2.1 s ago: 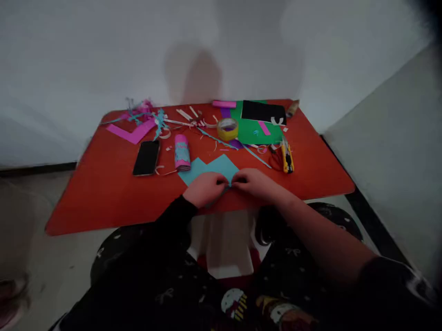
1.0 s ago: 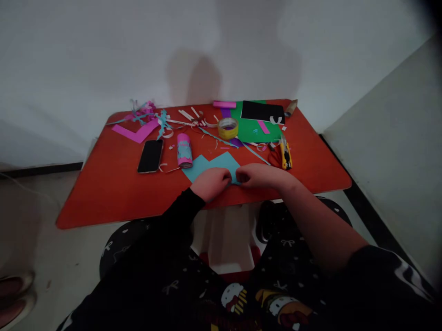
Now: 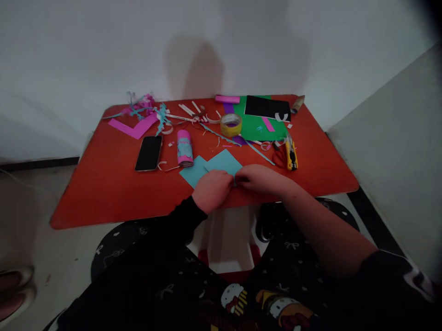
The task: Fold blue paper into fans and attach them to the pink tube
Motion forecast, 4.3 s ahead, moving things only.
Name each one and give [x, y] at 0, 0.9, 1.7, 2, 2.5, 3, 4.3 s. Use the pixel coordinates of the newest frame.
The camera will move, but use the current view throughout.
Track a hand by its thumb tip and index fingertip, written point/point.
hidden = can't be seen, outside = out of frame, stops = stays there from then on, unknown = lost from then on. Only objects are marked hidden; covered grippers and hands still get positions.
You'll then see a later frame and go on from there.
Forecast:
light blue paper square with pleated corner: [224, 165] [224, 165] [226, 162] [227, 156] [228, 154] [232, 156] [230, 158]
left hand: [230, 183]/[229, 187] [230, 182]/[231, 184] [230, 182]/[231, 175] [230, 166]/[229, 163] [226, 159]/[226, 157] [226, 159]/[231, 150] [222, 161]/[225, 156]
right hand: [241, 184]/[238, 186] [245, 184]/[238, 184] [244, 178]/[240, 177] [244, 169]/[238, 163] [242, 163]/[232, 155] [240, 158]/[231, 153] [241, 162]/[236, 159]

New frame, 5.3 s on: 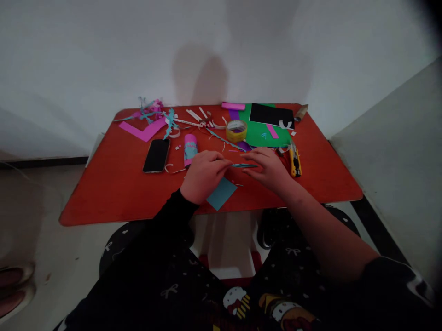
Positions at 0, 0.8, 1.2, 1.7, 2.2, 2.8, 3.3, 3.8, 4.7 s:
light blue paper square with pleated corner: [235, 165] [232, 164] [232, 164] [230, 164] [226, 163] [234, 153] [236, 139] [232, 142] [236, 142]
right hand: [241, 169]/[239, 160] [238, 171]/[237, 170] [240, 171]/[238, 168] [243, 171]/[240, 170] [249, 172]/[249, 174] [265, 148]/[255, 164] [254, 160]/[250, 162] [246, 165]/[242, 172] [246, 163]/[247, 171]

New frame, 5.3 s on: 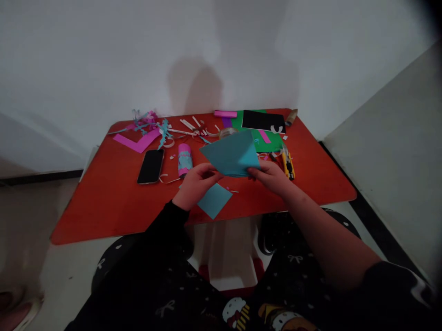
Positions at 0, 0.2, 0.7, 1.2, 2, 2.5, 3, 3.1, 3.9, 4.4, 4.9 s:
light blue paper square with pleated corner: [231, 154] [232, 162] [226, 150] [226, 161] [228, 190] [225, 198] [222, 208] [223, 209] [226, 197] [229, 197] [229, 197]
left hand: [224, 176]/[220, 175] [222, 176]/[220, 175] [223, 172]/[218, 175] [225, 172]/[221, 176] [231, 185]/[237, 181] [229, 181]/[231, 181] [233, 186]/[232, 190] [231, 180]/[230, 190] [230, 190]/[231, 186] stops
right hand: [246, 171]/[251, 178] [246, 172]/[249, 178] [248, 168]/[244, 156] [243, 175]/[235, 172] [240, 180]/[236, 182] [239, 181]/[231, 179] [238, 186]/[228, 183] [238, 187]/[228, 185] [237, 188]/[233, 185] [239, 189]/[238, 185] [240, 190]/[240, 188]

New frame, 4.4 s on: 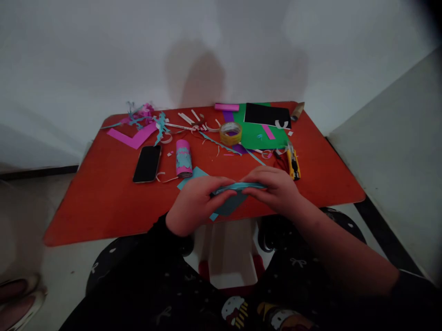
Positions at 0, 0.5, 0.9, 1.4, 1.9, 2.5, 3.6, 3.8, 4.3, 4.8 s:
left hand: [234, 191]/[236, 186] [235, 192]/[236, 188] [234, 193]/[233, 189] [231, 188]/[227, 185] [231, 189]/[228, 184] [223, 182]/[223, 178] [229, 180]/[231, 178] [226, 181]/[229, 181] stops
right hand: [242, 192]/[240, 186] [243, 193]/[242, 190] [243, 193]/[243, 191] [241, 190]/[242, 185] [243, 190]/[244, 186] [245, 180]/[248, 181] [240, 178]/[234, 177] [238, 179]/[234, 180] stops

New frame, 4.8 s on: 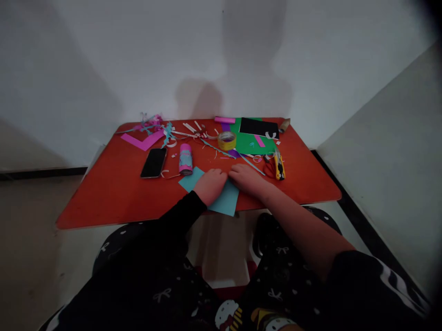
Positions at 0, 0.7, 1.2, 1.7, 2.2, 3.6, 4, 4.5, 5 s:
left hand: [222, 179]/[222, 181] [219, 183]/[221, 183] [220, 189]/[221, 188] [219, 194]/[222, 187] [218, 198]/[222, 185] [219, 175]/[218, 174] [217, 176]/[216, 181] [221, 181]/[224, 182] [221, 184]/[223, 183]
right hand: [230, 178]/[230, 179] [234, 178]/[232, 180] [236, 181]/[231, 180] [240, 193]/[232, 183] [237, 191]/[230, 181] [231, 174]/[230, 175] [233, 169]/[235, 178] [233, 182]/[239, 190] [233, 185]/[234, 187]

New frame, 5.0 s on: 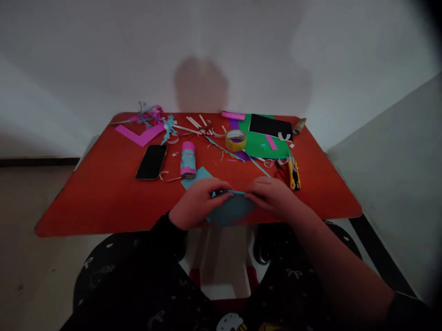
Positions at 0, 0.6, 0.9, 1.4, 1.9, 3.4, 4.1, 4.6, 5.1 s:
light blue paper square with pleated corner: [231, 207] [243, 189] [236, 181] [233, 179] [233, 178] [236, 177] [235, 178] [235, 182] [234, 183]
left hand: [230, 195]/[232, 193] [237, 195]/[240, 186] [233, 190]/[237, 187] [238, 198]/[236, 198] [234, 197]/[234, 198] [235, 193]/[235, 196] [236, 195]/[237, 196] [232, 200]/[230, 202] [234, 209]/[235, 201]
right hand: [244, 196]/[245, 198] [252, 192]/[245, 190] [251, 191]/[244, 188] [247, 197]/[246, 198] [246, 197]/[243, 199] [249, 197]/[247, 196] [249, 198]/[250, 198] [252, 197]/[251, 198] [259, 191]/[251, 187]

